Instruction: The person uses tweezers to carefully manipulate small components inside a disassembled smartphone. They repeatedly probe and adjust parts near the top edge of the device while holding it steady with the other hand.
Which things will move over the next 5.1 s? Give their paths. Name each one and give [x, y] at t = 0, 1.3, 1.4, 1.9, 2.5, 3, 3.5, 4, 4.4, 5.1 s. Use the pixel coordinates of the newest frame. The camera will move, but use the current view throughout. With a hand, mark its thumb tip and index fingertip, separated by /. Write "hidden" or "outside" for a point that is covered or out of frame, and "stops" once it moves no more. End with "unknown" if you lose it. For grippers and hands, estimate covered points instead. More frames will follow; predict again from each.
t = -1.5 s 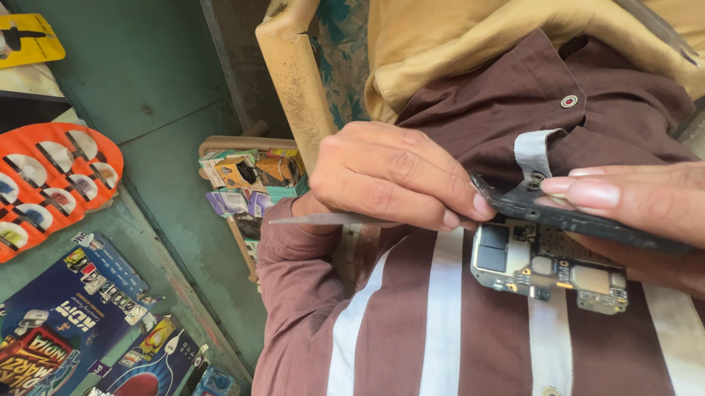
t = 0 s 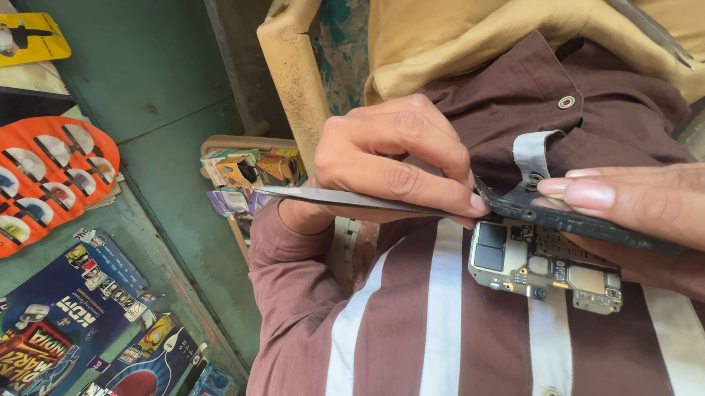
metal tweezers: [363, 202] [364, 218] [364, 218] [364, 224] [362, 227] [362, 175] [378, 111] stops
disassembled smartphone with circuit board: [573, 223] [571, 224] [571, 224] [572, 225] [569, 225] [575, 129] [545, 118] stops
left hand: [455, 222]/[474, 205] [451, 219]/[474, 201] [451, 221]/[474, 202] [465, 222]/[471, 207] [455, 206]/[460, 206] [487, 175]/[486, 151] [481, 123]/[478, 108] stops
right hand: [594, 193]/[575, 208] [588, 194]/[567, 206] [587, 195]/[567, 208] [587, 194]/[576, 202] [579, 194]/[569, 207] [591, 183]/[571, 133] [580, 113]/[592, 82] [572, 102]/[591, 72] stops

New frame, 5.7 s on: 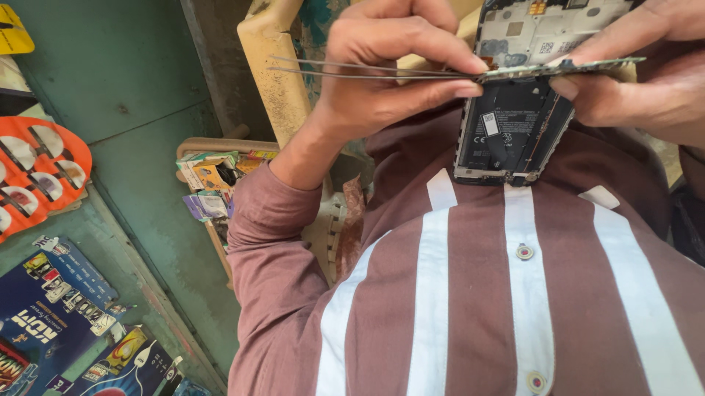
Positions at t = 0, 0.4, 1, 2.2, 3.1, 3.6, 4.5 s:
metal tweezers: [377, 73] [275, 65] [407, 180] [272, 141] [372, 195] [375, 192] [377, 197]
disassembled smartphone with circuit board: [533, 88] [533, 85] [539, 89] [567, 182] [572, 189] stops
left hand: [471, 86]/[467, 63] [369, 49]/[391, 27] [493, 93]/[502, 64] [360, 123]/[370, 119] [447, 206]/[441, 186] [458, 207]/[435, 176] [466, 185]/[439, 174]
right hand: [561, 80]/[574, 55] [555, 80]/[566, 56] [561, 87]/[574, 60] [619, 185]/[572, 174] [598, 189]/[558, 178] [581, 167]/[546, 191] [595, 191]/[547, 191]

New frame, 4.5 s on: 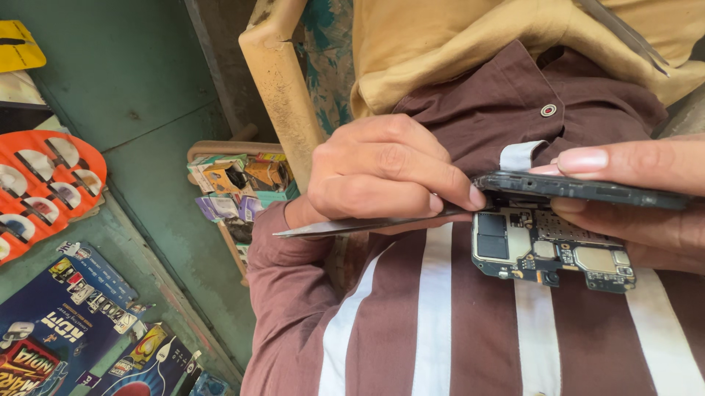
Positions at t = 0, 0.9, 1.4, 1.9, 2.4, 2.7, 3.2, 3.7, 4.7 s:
metal tweezers: [372, 222] [357, 221] [359, 211] [357, 216] [355, 226] [355, 217] [356, 222] [355, 223] [345, 224]
disassembled smartphone with circuit board: [575, 194] [573, 196] [575, 193] [572, 196] [568, 206] [579, 203] [579, 210] [580, 215] [579, 216]
left hand: [460, 208]/[432, 200] [454, 220]/[442, 205] [457, 222]/[442, 205] [456, 221]/[444, 207] [458, 221]/[444, 217] [459, 217]/[445, 209] [464, 214]/[447, 201] [462, 217]/[447, 200] [436, 226]/[452, 211]
right hand: [599, 198]/[550, 199] [588, 218]/[551, 202] [588, 219]/[551, 199] [588, 218]/[552, 194] [582, 205]/[556, 197] [591, 186]/[556, 188] [583, 182]/[559, 194] [595, 185]/[572, 192] [582, 182]/[568, 190]

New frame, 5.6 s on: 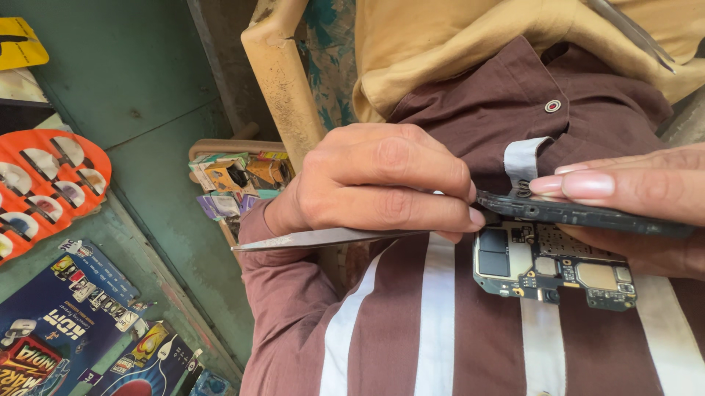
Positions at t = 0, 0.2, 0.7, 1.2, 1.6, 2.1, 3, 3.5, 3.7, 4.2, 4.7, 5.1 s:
metal tweezers: [350, 235] [349, 237] [348, 237] [356, 220] [359, 220] [360, 217] [365, 216] [358, 214] [358, 208] [359, 217] [357, 222] [354, 220]
right hand: [582, 179]/[571, 197] [579, 178]/[565, 193] [578, 174]/[564, 194] [590, 184]/[568, 199] [592, 190]/[567, 200] [587, 197]/[562, 203] [588, 183]/[561, 201] [594, 196]/[568, 196] [587, 211]/[553, 190] [583, 218]/[553, 202] [591, 211]/[559, 198] [606, 236]/[565, 204]

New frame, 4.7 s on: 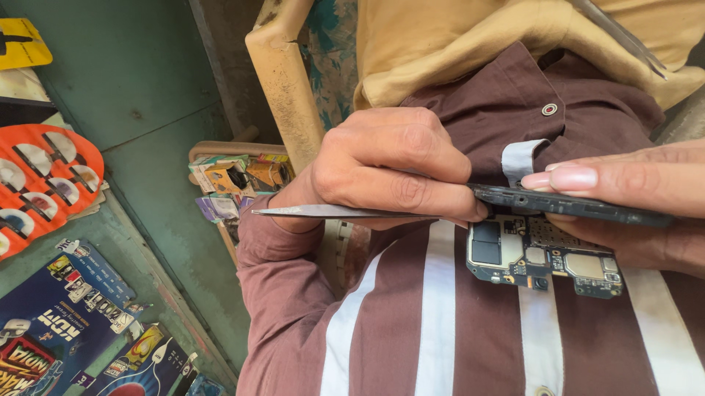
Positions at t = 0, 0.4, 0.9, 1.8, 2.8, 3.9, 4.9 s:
metal tweezers: [361, 212] [359, 209] [355, 210] [353, 220] [348, 219] [347, 219] [321, 284]
left hand: [465, 218]/[476, 206] [450, 232]/[477, 207] [450, 235]/[480, 205] [457, 225]/[479, 203] [452, 229]/[469, 209] [439, 229]/[458, 210] [453, 237]/[477, 209]
right hand: [588, 211]/[557, 198] [602, 236]/[563, 204] [587, 204]/[554, 185] [584, 200]/[555, 196] [611, 227]/[569, 196] [589, 185]/[567, 195] [585, 178]/[574, 191]

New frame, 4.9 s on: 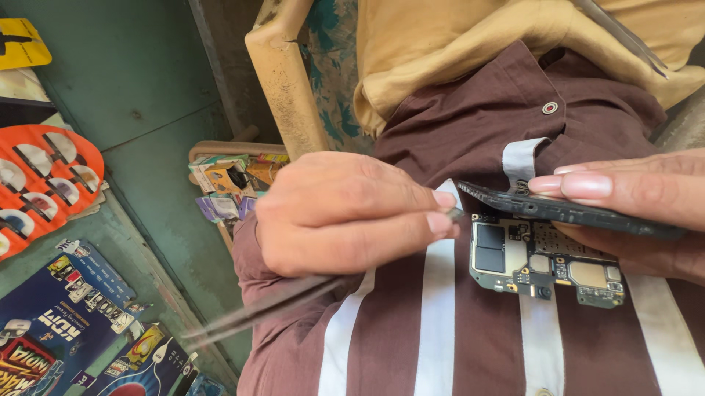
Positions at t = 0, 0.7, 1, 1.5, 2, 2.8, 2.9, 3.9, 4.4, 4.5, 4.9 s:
metal tweezers: [314, 289] [323, 327] [328, 317] [323, 257] [352, 235] [359, 234] [359, 234] [350, 232] [356, 228] [356, 227] [341, 231]
disassembled smartphone with circuit board: [571, 215] [565, 230] [567, 242] [566, 245] [567, 244] [564, 240] stops
left hand: [448, 242]/[471, 214] [425, 236]/[419, 240] [434, 242]/[440, 236] [436, 235]/[437, 230] [434, 242]/[448, 234] [439, 236]/[431, 227] [441, 235]/[429, 227] [443, 235]/[435, 227] [435, 234]/[433, 225] [433, 233]/[431, 227] [438, 228]/[431, 227]
right hand: [584, 177]/[574, 190] [589, 204]/[580, 210] [596, 222]/[571, 209] [589, 262]/[587, 218] [596, 251]/[582, 212] [598, 256]/[571, 213] [598, 255]/[572, 213] [597, 244]/[564, 220] [585, 221]/[558, 208] [593, 217]/[572, 212] [576, 206]/[562, 209]

